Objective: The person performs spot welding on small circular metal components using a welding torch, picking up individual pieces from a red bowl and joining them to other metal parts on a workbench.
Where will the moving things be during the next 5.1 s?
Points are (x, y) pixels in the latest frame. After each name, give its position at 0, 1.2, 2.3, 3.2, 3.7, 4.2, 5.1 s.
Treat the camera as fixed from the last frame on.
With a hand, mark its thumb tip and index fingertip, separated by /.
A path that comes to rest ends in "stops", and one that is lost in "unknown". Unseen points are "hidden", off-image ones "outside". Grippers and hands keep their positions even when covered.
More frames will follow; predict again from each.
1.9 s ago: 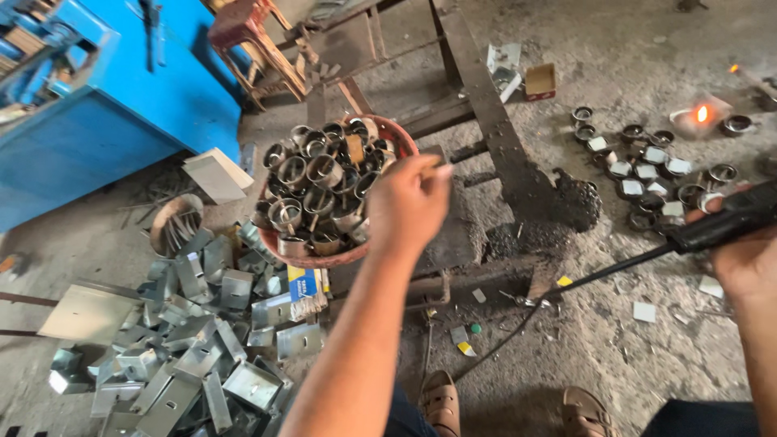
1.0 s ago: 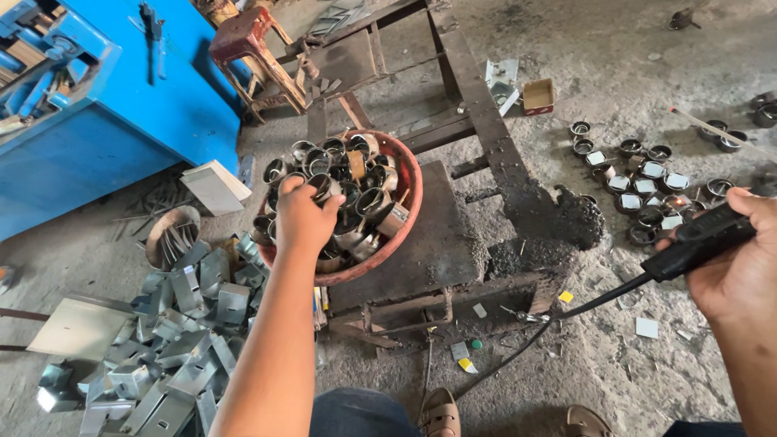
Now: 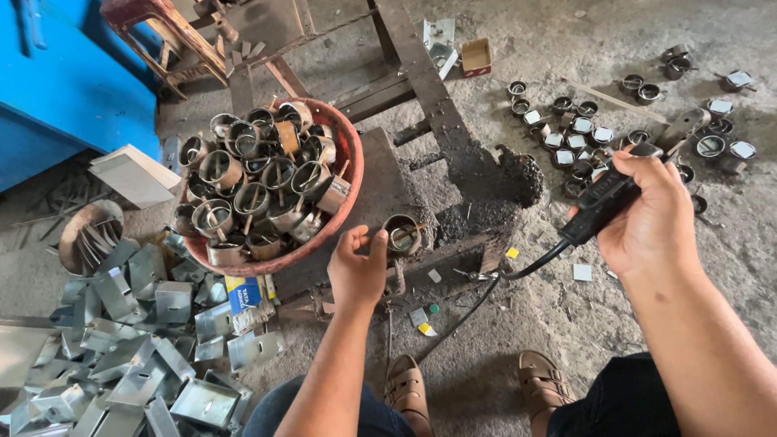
black welding electrode holder: (613, 194) (511, 233) (500, 245) (504, 232) (504, 238) (518, 227) (615, 206)
metal ring with pin: (402, 234) (400, 217) (400, 217) (403, 214) (404, 212) (432, 192) (512, 132)
left hand: (386, 233)/(366, 227) (378, 234)/(377, 226) (378, 233)/(377, 224) (382, 227)/(383, 216) (383, 230)/(382, 220) (385, 227)/(374, 220) (463, 162)/(452, 133)
right hand: (622, 156)/(628, 156) (489, 273)/(507, 230) (484, 284)/(496, 238) (486, 272)/(494, 216) (484, 277)/(498, 229) (489, 260)/(507, 228) (587, 191)/(608, 174)

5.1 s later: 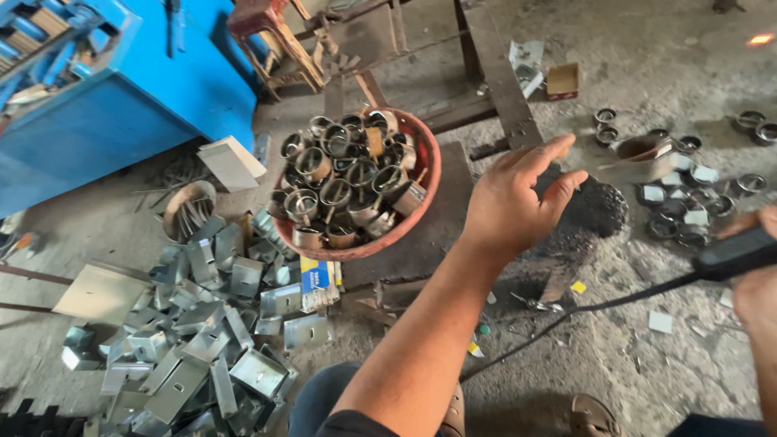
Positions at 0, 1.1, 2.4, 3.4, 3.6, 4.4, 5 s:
black welding electrode holder: (743, 252) (737, 246) (610, 268) (592, 271) (614, 283) (598, 270) (591, 273)
metal ring with pin: hidden (305, 182) (487, 222) stops
left hand: (577, 175)/(569, 144) (311, 178)/(307, 176) (461, 234)/(465, 223) stops
right hand: (709, 230)/(740, 215) (735, 234)/(754, 211) (582, 297)/(613, 275) (569, 302)/(592, 261) (580, 273)/(590, 255) (583, 301)/(602, 276) (568, 305)/(589, 259)

